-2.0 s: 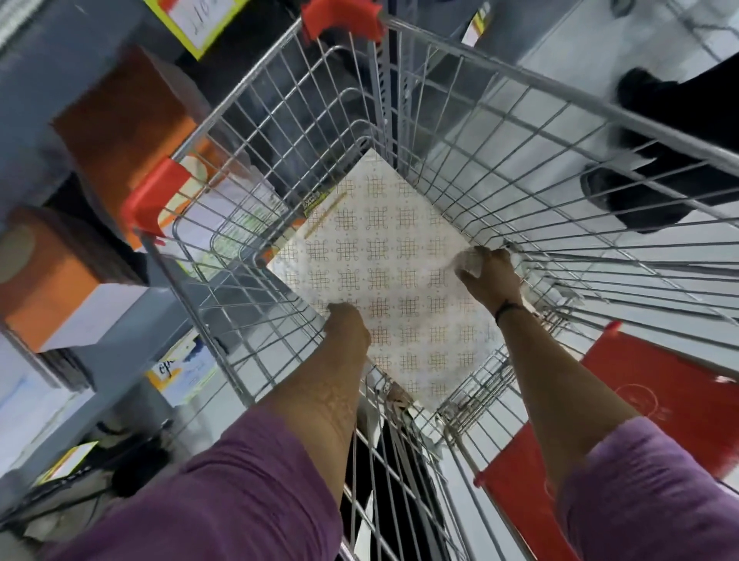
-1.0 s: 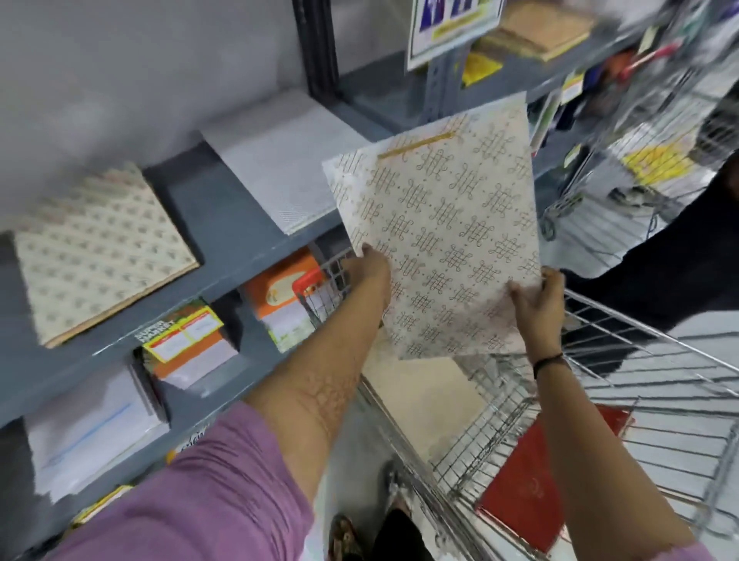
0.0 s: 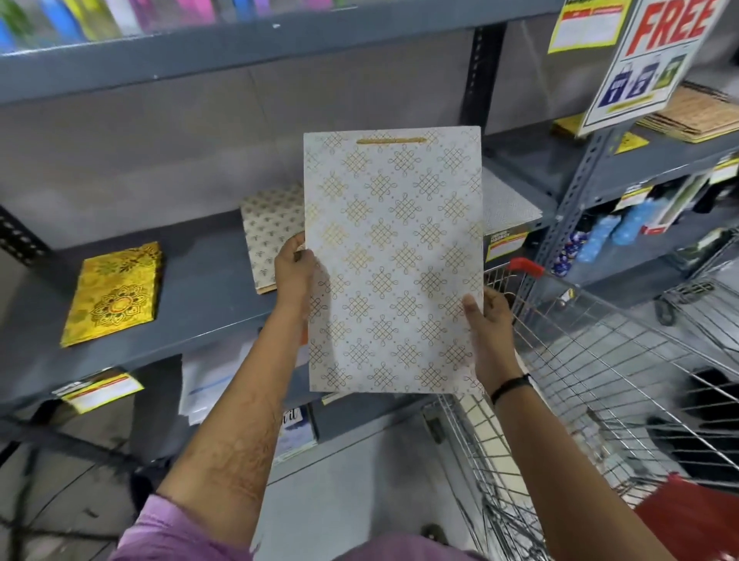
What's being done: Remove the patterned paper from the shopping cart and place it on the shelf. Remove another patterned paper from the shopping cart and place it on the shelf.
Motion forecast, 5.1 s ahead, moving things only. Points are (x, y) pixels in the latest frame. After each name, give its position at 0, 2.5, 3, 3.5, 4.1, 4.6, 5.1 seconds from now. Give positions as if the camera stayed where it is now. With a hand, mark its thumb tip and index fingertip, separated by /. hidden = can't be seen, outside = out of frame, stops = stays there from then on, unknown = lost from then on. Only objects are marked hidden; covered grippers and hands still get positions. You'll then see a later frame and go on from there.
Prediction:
white gift bag with gold lattice pattern: (394, 261) (456, 191) stops
cream gift bag with small gold motifs: hidden (498, 424) (502, 417) (540, 337) (466, 257) (393, 254) (301, 209)
right hand: (468, 297)/(475, 289) (543, 415)/(558, 413) (561, 420)/(568, 415) (613, 344)/(624, 341) (521, 283)/(514, 286) (437, 271)/(435, 270) (349, 212)/(340, 193)

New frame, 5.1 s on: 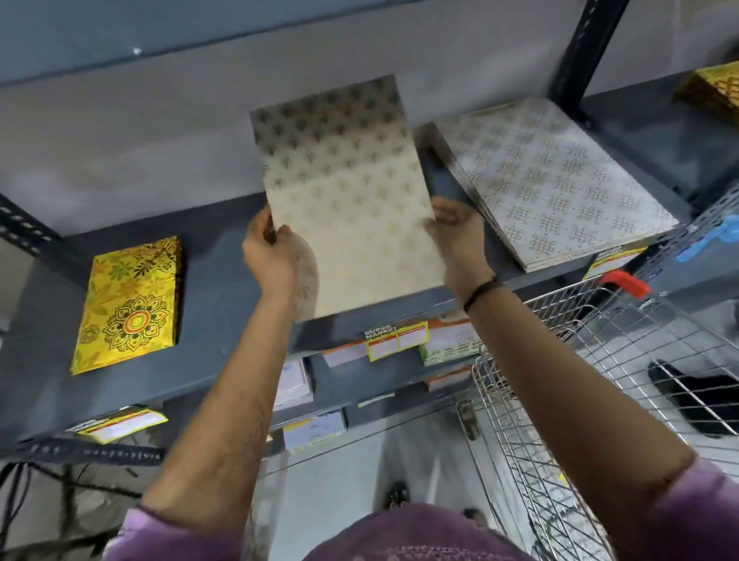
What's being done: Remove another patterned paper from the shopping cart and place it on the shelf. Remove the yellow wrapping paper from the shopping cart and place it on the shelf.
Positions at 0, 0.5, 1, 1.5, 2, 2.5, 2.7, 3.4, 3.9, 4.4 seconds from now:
cream gift bag with small gold motifs: (350, 202) (347, 228) (320, 226) stops
yellow gift bag with red and green pattern: (566, 449) (566, 449) (566, 449) (586, 421) (575, 420) (625, 379) (653, 341) (505, 277) (378, 278) (127, 308)
left hand: (278, 235)/(276, 213) (289, 238)/(283, 218) (532, 300)/(530, 278) (568, 413)/(562, 422) (559, 423)/(553, 429) (577, 375)/(587, 373) (589, 334)/(596, 331) (428, 288)/(430, 265) (312, 295)/(300, 285) (63, 338)/(67, 324)
right hand: (422, 224)/(414, 201) (399, 226)/(400, 210) (595, 327)/(591, 312) (619, 445)/(618, 435) (599, 451)/(608, 434) (640, 427)/(646, 417) (665, 398)/(670, 382) (558, 348)/(557, 321) (433, 326)/(430, 307) (183, 328)/(165, 318)

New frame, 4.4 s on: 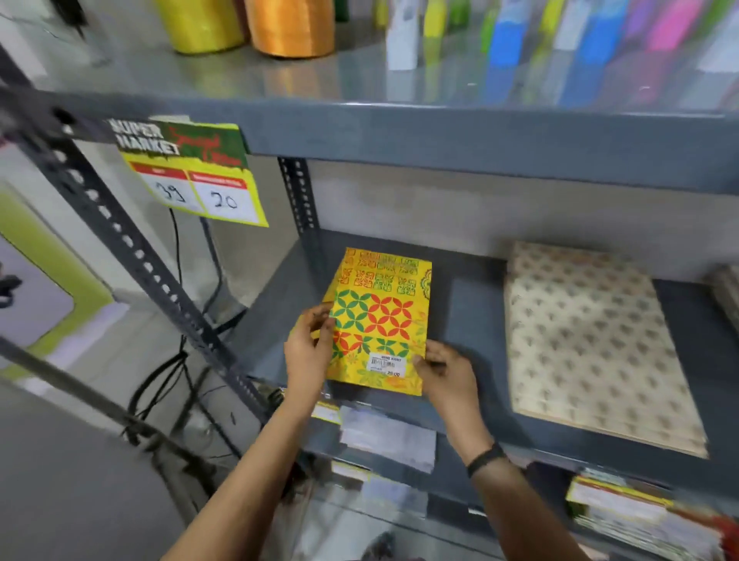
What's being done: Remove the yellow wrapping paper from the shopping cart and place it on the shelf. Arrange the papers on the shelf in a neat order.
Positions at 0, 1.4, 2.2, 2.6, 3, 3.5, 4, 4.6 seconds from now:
yellow gift bag with red and green pattern: (378, 319) (361, 305) (365, 305) (365, 305) (365, 305) hidden hidden hidden
left hand: (327, 320)/(331, 309) (333, 354)/(318, 308) (541, 423)/(524, 348) (534, 417)/(520, 369) (543, 421)/(529, 381) outside outside outside
right hand: (413, 361)/(407, 346) (375, 355)/(396, 328) (668, 453)/(721, 410) (676, 454)/(696, 418) (697, 456)/(714, 426) outside outside outside

